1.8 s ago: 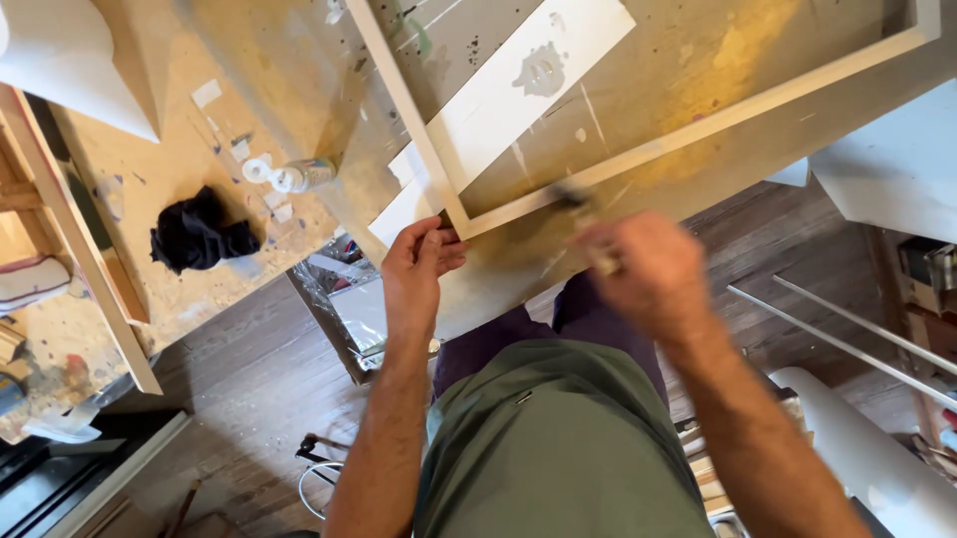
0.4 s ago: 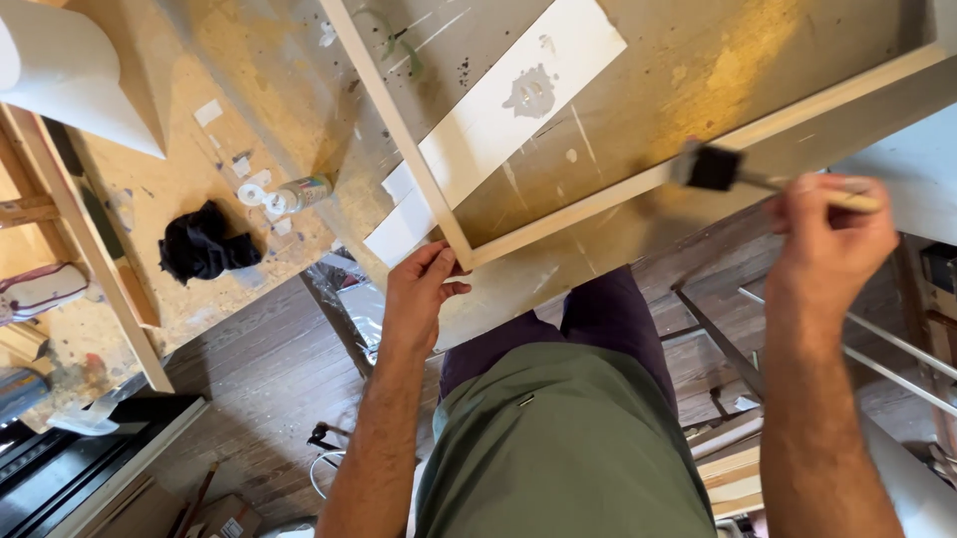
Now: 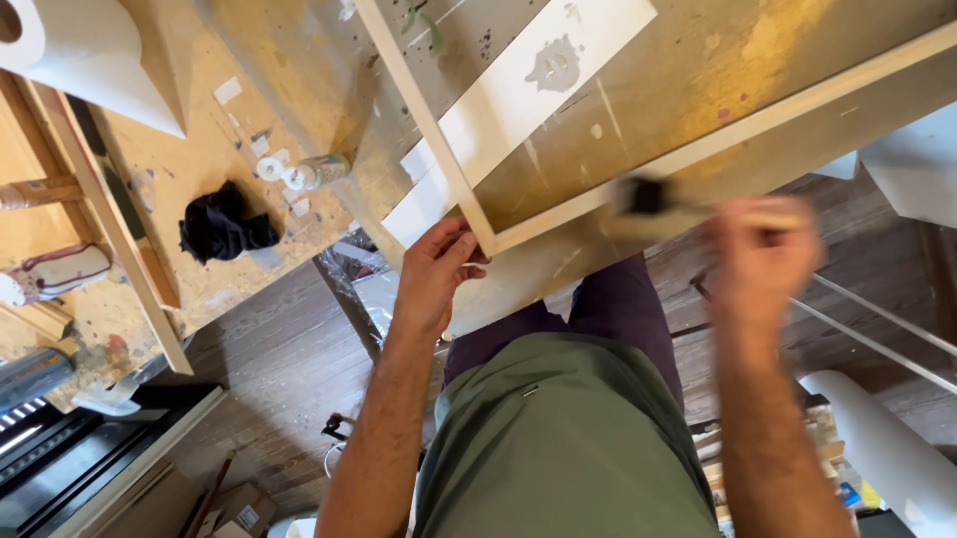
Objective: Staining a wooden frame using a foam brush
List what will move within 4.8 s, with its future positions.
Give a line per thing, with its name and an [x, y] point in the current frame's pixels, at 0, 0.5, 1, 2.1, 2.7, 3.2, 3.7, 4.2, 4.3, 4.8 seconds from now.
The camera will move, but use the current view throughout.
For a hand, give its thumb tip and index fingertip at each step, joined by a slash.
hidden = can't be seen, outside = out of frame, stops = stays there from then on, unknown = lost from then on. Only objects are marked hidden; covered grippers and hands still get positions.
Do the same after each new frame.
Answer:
black foam brush with wooden handle: [691, 205] [670, 218] [543, 273] [917, 108] [843, 130] outside outside outside [935, 75] outside
rectangular wooden frame: [725, 138] [698, 154] [696, 157] [751, 147] [721, 159] [683, 172] [652, 184] stops
left hand: [473, 237]/[479, 221] [470, 243]/[480, 226] [471, 238]/[478, 220] [496, 235]/[498, 234] [458, 253]/[455, 235] [433, 255]/[427, 241] [429, 257]/[418, 240] stops
right hand: [728, 199]/[749, 213] [710, 209]/[715, 222] [558, 266]/[569, 270] [880, 136]/[871, 152] [854, 174]/[837, 170] outside outside outside outside outside

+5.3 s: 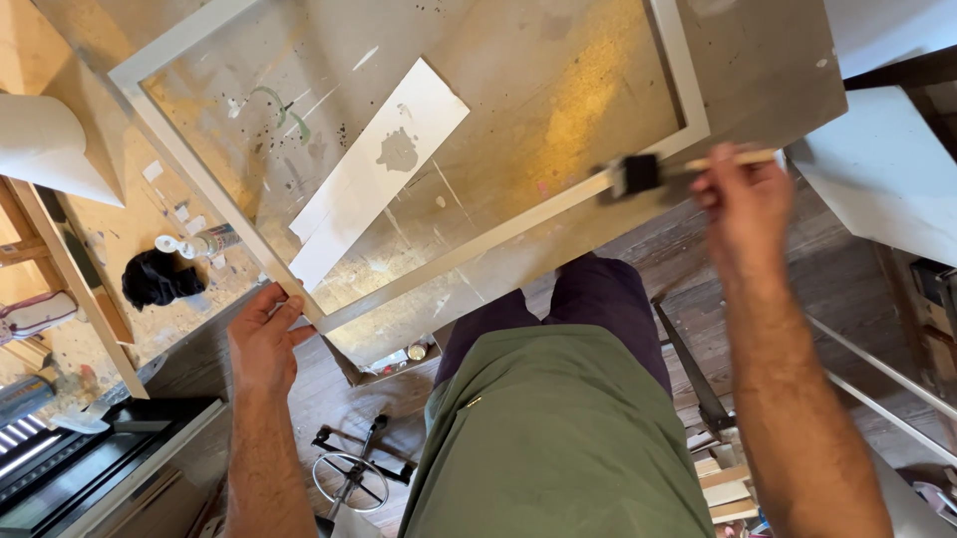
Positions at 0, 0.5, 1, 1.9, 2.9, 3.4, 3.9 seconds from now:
black foam brush with wooden handle: [676, 167] [668, 171] [637, 182] [659, 170] [478, 298] [395, 305] [487, 268]
rectangular wooden frame: [514, 226] [513, 226] [513, 225] [512, 224] [520, 229] [463, 256] [484, 253]
left hand: [299, 297]/[297, 281] [300, 295]/[295, 279] [301, 295]/[295, 279] [300, 293]/[298, 278] [303, 303]/[301, 286] [294, 325]/[286, 297] [288, 335]/[284, 314]
right hand: [733, 139]/[740, 147] [714, 155]/[717, 166] [673, 166]/[678, 173] [699, 158]/[709, 163] [507, 283]/[520, 301] [411, 321]/[410, 316] [508, 284]/[512, 270]

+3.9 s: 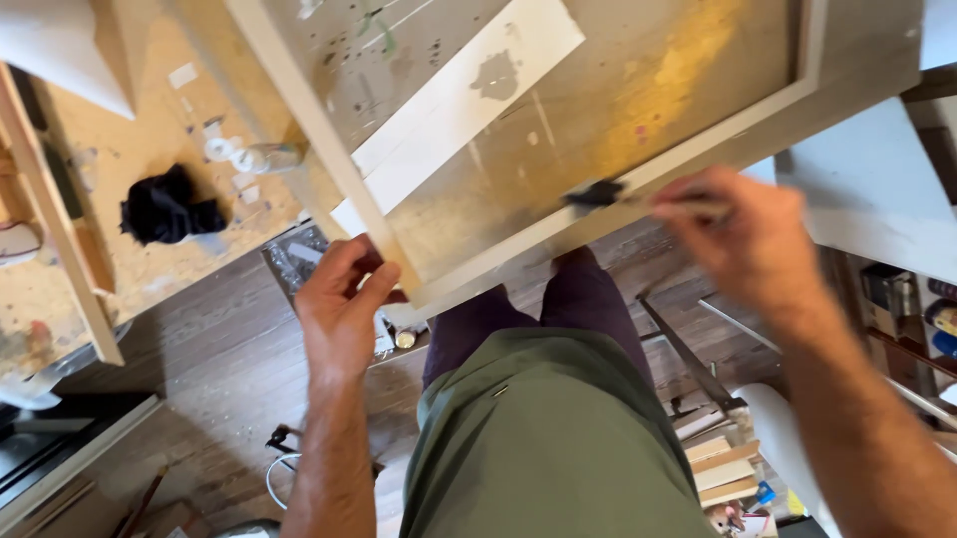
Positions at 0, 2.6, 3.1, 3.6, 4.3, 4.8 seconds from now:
black foam brush with wooden handle: [631, 200] [377, 25] [474, 297] [751, 233] [880, 173] [663, 95]
rectangular wooden frame: [636, 182] [387, 326] [400, 314] [516, 240] [692, 111] [618, 121]
left hand: [393, 268]/[388, 244] [425, 276]/[419, 255] [417, 266]/[409, 240] [356, 183]/[372, 173] [542, 250]/[533, 247] [606, 258]/[615, 252]
right hand: [656, 217]/[664, 201] [377, 49]/[409, 38] [499, 321]/[491, 302] [800, 240]/[809, 238] [956, 178]/outside [693, 71]/[700, 68]

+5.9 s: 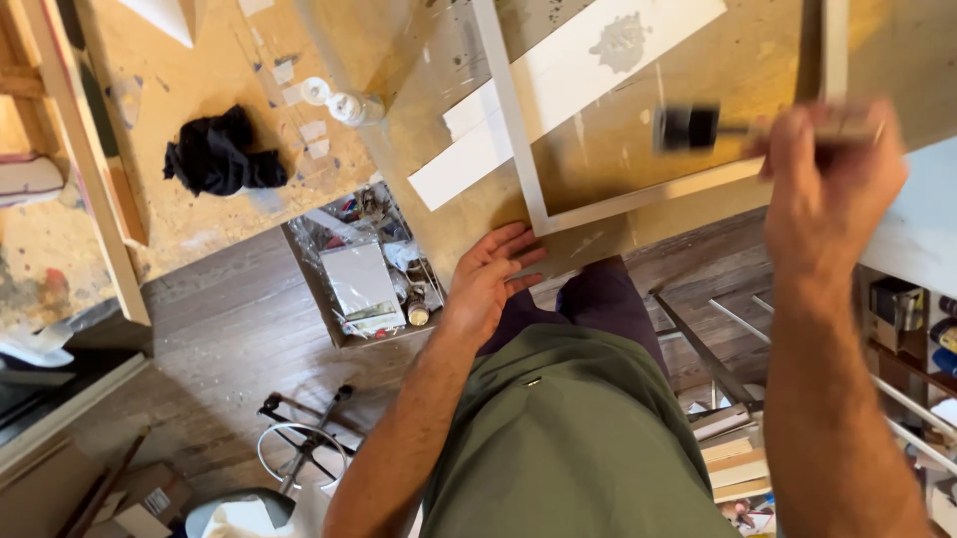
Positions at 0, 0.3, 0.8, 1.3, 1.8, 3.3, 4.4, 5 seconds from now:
black foam brush with wooden handle: [736, 129] [738, 210] [784, 208] [715, 220] [598, 251] [792, 188] [899, 181] [820, 203]
left hand: [520, 264]/[524, 228] [525, 249]/[532, 218] [507, 257]/[520, 217] [489, 253]/[503, 212] [454, 245]/[462, 217] [439, 248]/[444, 229] [526, 295]/[538, 273] [557, 279]/[566, 268]
right hand: [785, 109]/[793, 123] [784, 203]/[789, 213] [814, 204]/[805, 220] [742, 218]/[733, 231] [624, 243]/[628, 250] [827, 187]/[835, 198] [881, 182]/[880, 199] [881, 193]/[891, 201]

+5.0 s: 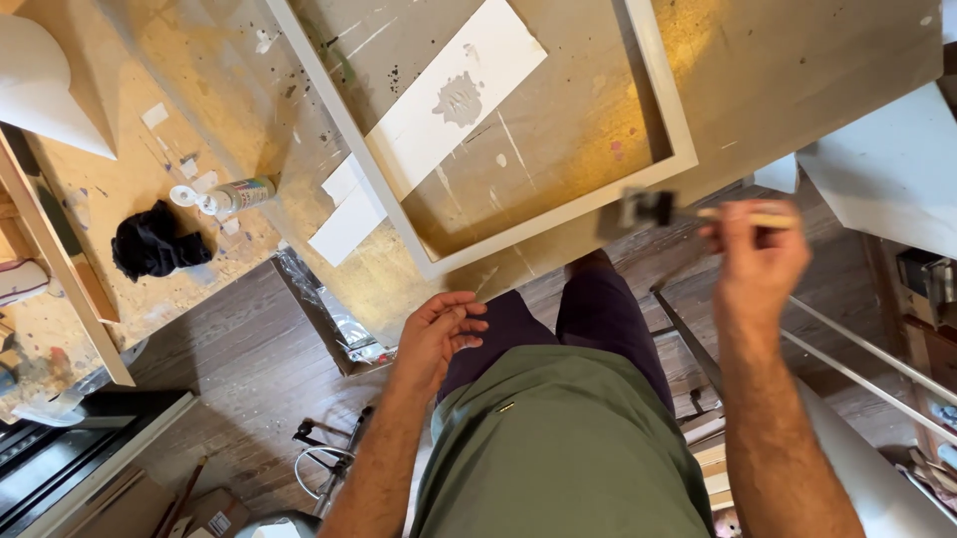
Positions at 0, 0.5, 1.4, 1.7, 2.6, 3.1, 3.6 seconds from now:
black foam brush with wooden handle: [694, 214] [713, 201] [567, 228] [715, 180] [771, 146] [708, 98] [423, 236]
left hand: [464, 310]/[474, 298] [465, 311]/[475, 298] [454, 310]/[463, 298] [449, 313]/[458, 300] [437, 337]/[448, 314] [475, 343]/[484, 320] [487, 357]/[492, 340]
right hand: [747, 199]/[759, 207] [732, 198]/[739, 211] [612, 213]/[615, 221] [736, 175]/[752, 191] [797, 121]/[805, 121] [724, 59]/[707, 49] [426, 222]/[427, 212]

